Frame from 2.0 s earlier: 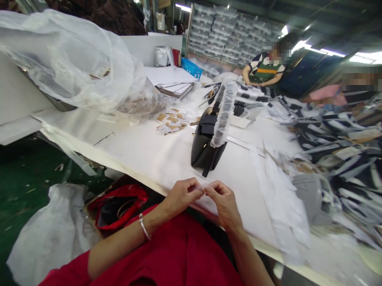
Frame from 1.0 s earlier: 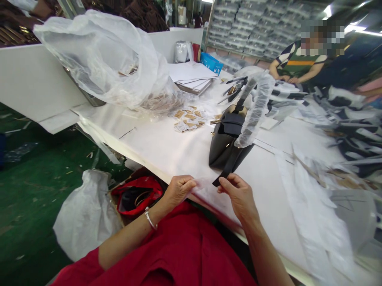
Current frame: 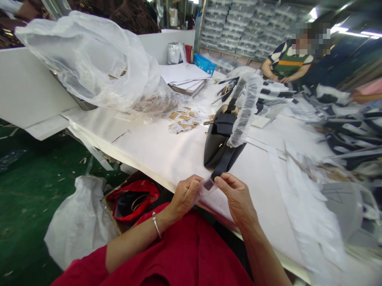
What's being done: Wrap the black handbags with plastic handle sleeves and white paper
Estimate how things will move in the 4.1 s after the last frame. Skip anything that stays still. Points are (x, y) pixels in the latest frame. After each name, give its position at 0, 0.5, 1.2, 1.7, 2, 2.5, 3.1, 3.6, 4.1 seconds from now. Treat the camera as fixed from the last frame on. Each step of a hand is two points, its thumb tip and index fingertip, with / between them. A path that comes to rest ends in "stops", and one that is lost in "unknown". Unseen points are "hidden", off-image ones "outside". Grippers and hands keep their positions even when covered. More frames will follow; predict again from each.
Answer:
black handbag: (222, 141) (223, 142) (221, 141) (222, 135) (222, 132) (219, 131) stops
clear plastic strap sleeve: (205, 187) (218, 182) (221, 179) (223, 171) (222, 169) (220, 170) (218, 172) (220, 161) (216, 171)
left hand: (200, 180)/(204, 188) (214, 171)/(212, 176) (217, 172)/(216, 176) (221, 156)/(220, 160) (223, 153)/(220, 158) (219, 149)/(219, 154) (221, 153)/(219, 159) (218, 158)/(221, 160) (218, 154)/(219, 164)
right hand: (217, 178)/(214, 179) (229, 178)/(224, 175) (229, 169)/(230, 166) (225, 168)/(225, 172) (230, 156)/(226, 160) (227, 151)/(225, 156) (224, 146)/(225, 157) (222, 150)/(221, 156) (224, 148)/(226, 159)

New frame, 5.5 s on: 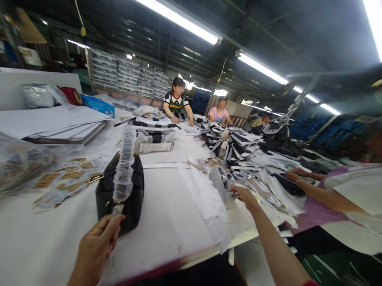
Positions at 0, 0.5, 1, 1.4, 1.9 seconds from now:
black handbag: hidden (123, 192) (119, 194) (104, 199) (101, 198)
clear plastic strap sleeve: hidden (120, 212) (123, 215) (111, 226) (113, 225)
right hand: (232, 185)/(231, 191) (238, 186)/(238, 191) (200, 207)/(203, 210) (110, 218)/(121, 221) (118, 222)/(123, 220)

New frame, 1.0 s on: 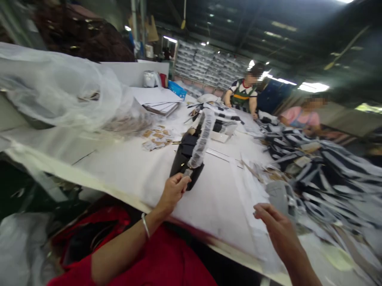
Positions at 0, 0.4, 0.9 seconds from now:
black handbag: (187, 159) (179, 157) (177, 156)
left hand: (188, 177)/(187, 183) (183, 176)/(180, 186) (180, 179)/(184, 184)
right hand: (254, 208)/(255, 213) (181, 172)/(186, 178) (184, 178)/(185, 179)

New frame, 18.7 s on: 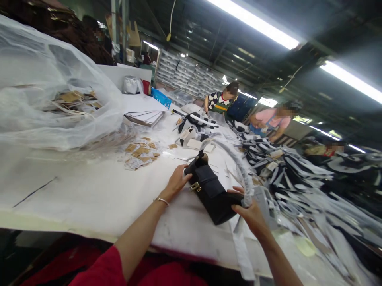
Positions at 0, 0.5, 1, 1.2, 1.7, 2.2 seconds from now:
black handbag: (213, 193) (213, 197) (213, 216) (197, 221) (180, 215) (180, 204)
left hand: (192, 176)/(190, 166) (198, 180)/(197, 170) (191, 197)/(186, 195) (186, 201)/(185, 196) (182, 229)/(194, 205) (177, 221)/(194, 207)
right hand: (235, 206)/(233, 189) (237, 218)/(237, 196) unknown

